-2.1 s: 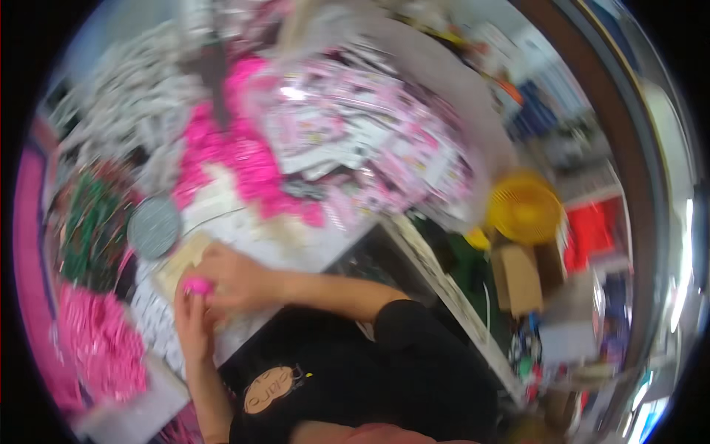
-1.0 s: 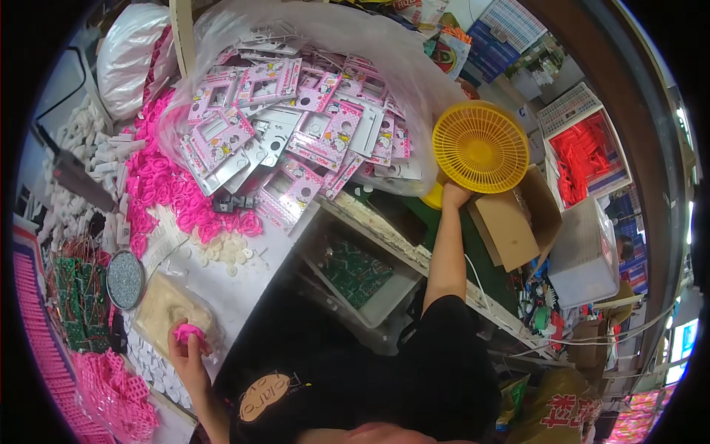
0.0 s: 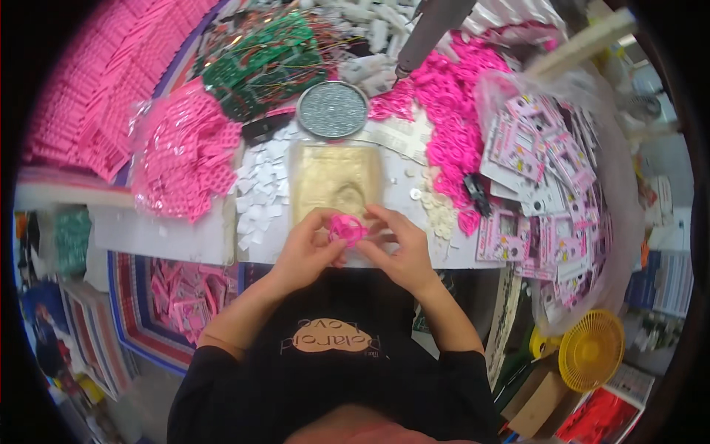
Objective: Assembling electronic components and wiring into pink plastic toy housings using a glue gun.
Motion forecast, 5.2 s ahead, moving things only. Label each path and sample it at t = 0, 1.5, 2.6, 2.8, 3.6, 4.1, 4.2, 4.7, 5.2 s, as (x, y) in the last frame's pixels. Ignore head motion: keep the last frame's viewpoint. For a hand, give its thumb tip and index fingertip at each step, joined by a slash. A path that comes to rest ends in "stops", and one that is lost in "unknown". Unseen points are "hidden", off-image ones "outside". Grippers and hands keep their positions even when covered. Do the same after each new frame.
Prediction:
pink plastic knob: (346, 229) (350, 202) stops
pink keypad button grid: hidden hidden hidden hidden hidden hidden hidden (288, 176) (234, 141)
left hand: (343, 243)/(343, 219) (328, 242)/(339, 216) (328, 240)/(337, 216) (331, 240)/(340, 217) (339, 255)/(345, 219) (223, 166)/(215, 154) (217, 155)/(211, 145) (270, 182)/(268, 174) (311, 233)/(313, 198)
right hand: (364, 242)/(369, 214) (524, 332)/(530, 332) (555, 328)/(556, 328) (555, 332)/(562, 334) (386, 228)/(387, 212) (368, 203)/(367, 185) (376, 202)/(374, 186) (390, 190)/(387, 181) (461, 155)/(463, 145)

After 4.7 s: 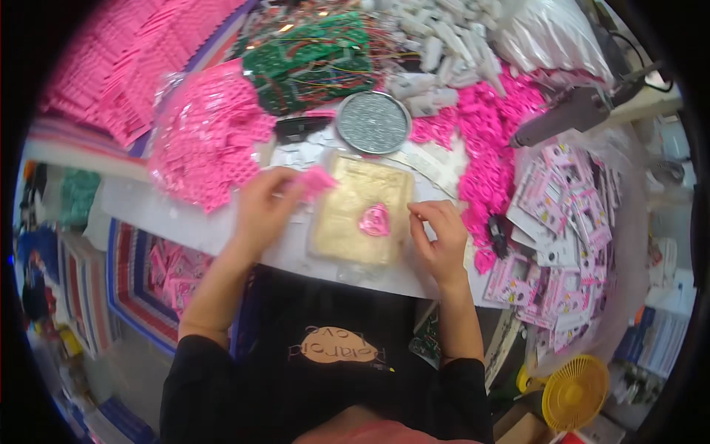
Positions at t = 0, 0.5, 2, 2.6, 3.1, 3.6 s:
pink keypad button grid: (316, 181) (267, 133) stops
pink toy housing panel: hidden hidden (106, 108) (364, 198) (382, 214) (370, 227)
printed cartoon faceplate: hidden hidden (553, 246) (344, 218) (311, 215) (342, 235)
left hand: (297, 186)/(296, 175) (330, 244)/(339, 211) (120, 101)/(118, 106) (303, 213)/(320, 178) (288, 196)/(280, 159) (350, 239)/(306, 171)
right hand: (418, 217)/(417, 208) (492, 192)/(496, 183) (539, 258)/(580, 248) (364, 269)/(358, 232) (392, 237)/(373, 219) (381, 245)/(367, 221)

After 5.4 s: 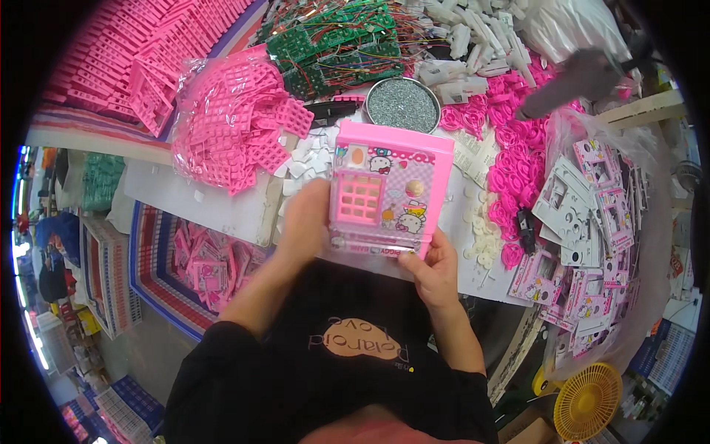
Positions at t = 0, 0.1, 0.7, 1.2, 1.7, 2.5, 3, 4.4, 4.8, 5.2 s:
pink toy housing panel: (388, 194) (387, 200) (409, 182) (394, 194) stops
printed cartoon faceplate: (382, 201) (380, 207) (401, 199) (384, 219) hidden hidden hidden hidden hidden hidden
small white plastic disc: hidden hidden hidden hidden hidden (413, 243) (423, 215) (407, 214) stops
gray electric screwdriver: (575, 81) (575, 81) (575, 81) (575, 81) (575, 81) (575, 81) (575, 81) (548, 131) (472, 195) (474, 199)
left hand: (314, 173)/(328, 178) (323, 193)/(332, 206) (348, 157)/(361, 144) (339, 229)/(369, 203) (370, 255)/(391, 219) (405, 259)/(399, 257) (373, 227)/(384, 207) (407, 190)/(404, 184) (401, 233)/(402, 228) (408, 231)/(406, 217)
right hand: (398, 257)/(403, 220) (393, 260)/(400, 225) (418, 237)/(420, 211) (420, 214)/(424, 173) (484, 228)/(495, 212) (416, 249)/(420, 234) (431, 215)/(431, 207) (520, 147)/(527, 95) (463, 246)/(469, 202) (451, 225)/(460, 195)

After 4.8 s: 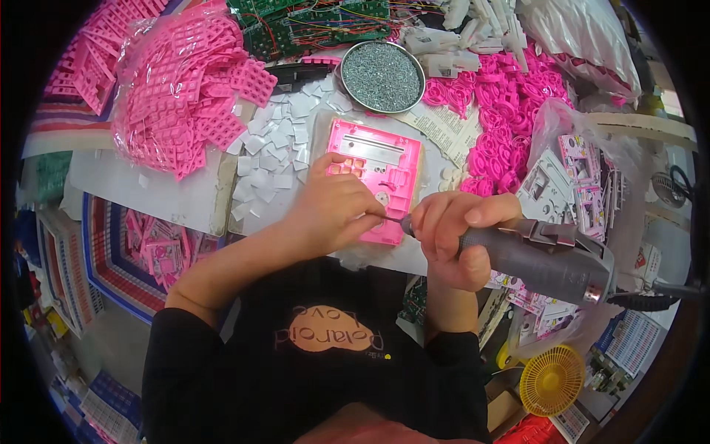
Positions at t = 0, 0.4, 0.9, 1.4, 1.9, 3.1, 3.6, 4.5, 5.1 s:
gray electric screwdriver: (521, 253) (509, 241) (460, 226) (570, 173) (566, 165) (582, 48) stops
brown-backed circuit board with wires: hidden hidden hidden hidden hidden (362, 143) (332, 176) (299, 160) (289, 169)
left hand: (374, 220)/(376, 216) (382, 217)/(381, 203) (368, 218)/(371, 210) (297, 31)/(288, 27) outside/(231, 1) (345, 148)/(351, 138) (324, 199)/(329, 157) (280, 166)/(311, 127) (267, 172)/(305, 133)
right hand: (466, 267)/(476, 215) (448, 234)/(458, 197) (380, 207)/(399, 193) (522, 156)/(537, 133) (514, 147)/(536, 129) (400, 178)/(387, 145) (393, 168)/(388, 155) (391, 175)/(389, 168) (348, 208)/(347, 189)

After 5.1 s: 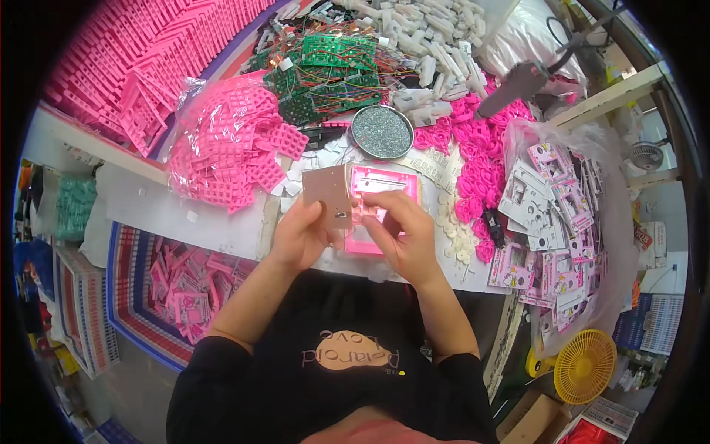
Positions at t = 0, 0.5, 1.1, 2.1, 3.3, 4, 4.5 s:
pink keypad button grid: (288, 140) (288, 140) (288, 140) (287, 144) (411, 227) (359, 211) (363, 210)
brown-backed circuit board with wires: (327, 196) (322, 187) (353, 230) (281, 244) (327, 268) stops
left hand: (313, 198)/(334, 175) (311, 193)/(330, 172) (345, 238)/(359, 218) (282, 259)/(284, 242) (320, 281)/(318, 283) stops
right hand: (371, 220)/(370, 205) (373, 198)/(355, 203) (464, 251)/(462, 256) (293, 148)/(292, 136) (399, 250)/(398, 247) (378, 222)/(365, 216) (372, 236)/(361, 198)

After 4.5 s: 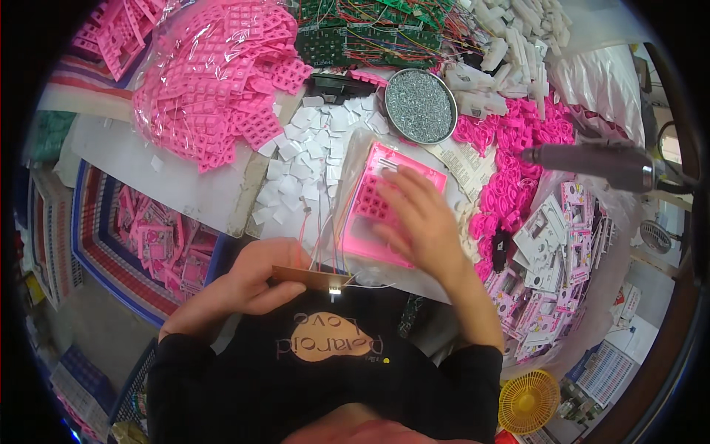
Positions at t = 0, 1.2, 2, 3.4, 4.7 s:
gray electric screwdriver: (593, 162) (593, 162) (593, 162) (553, 306) (493, 228)
brown-backed circuit board with wires: (313, 277) (381, 201) (391, 191) (386, 197) (384, 199)
left hand: (303, 286)/(299, 278) (321, 283)/(336, 245) (370, 210)/(370, 190) (387, 244)/(392, 240) (366, 230)/(367, 222)
right hand: (376, 232)/(378, 185) (389, 201)/(386, 177) (377, 237)/(384, 206) (523, 325)/(524, 287) (427, 205)/(443, 192)

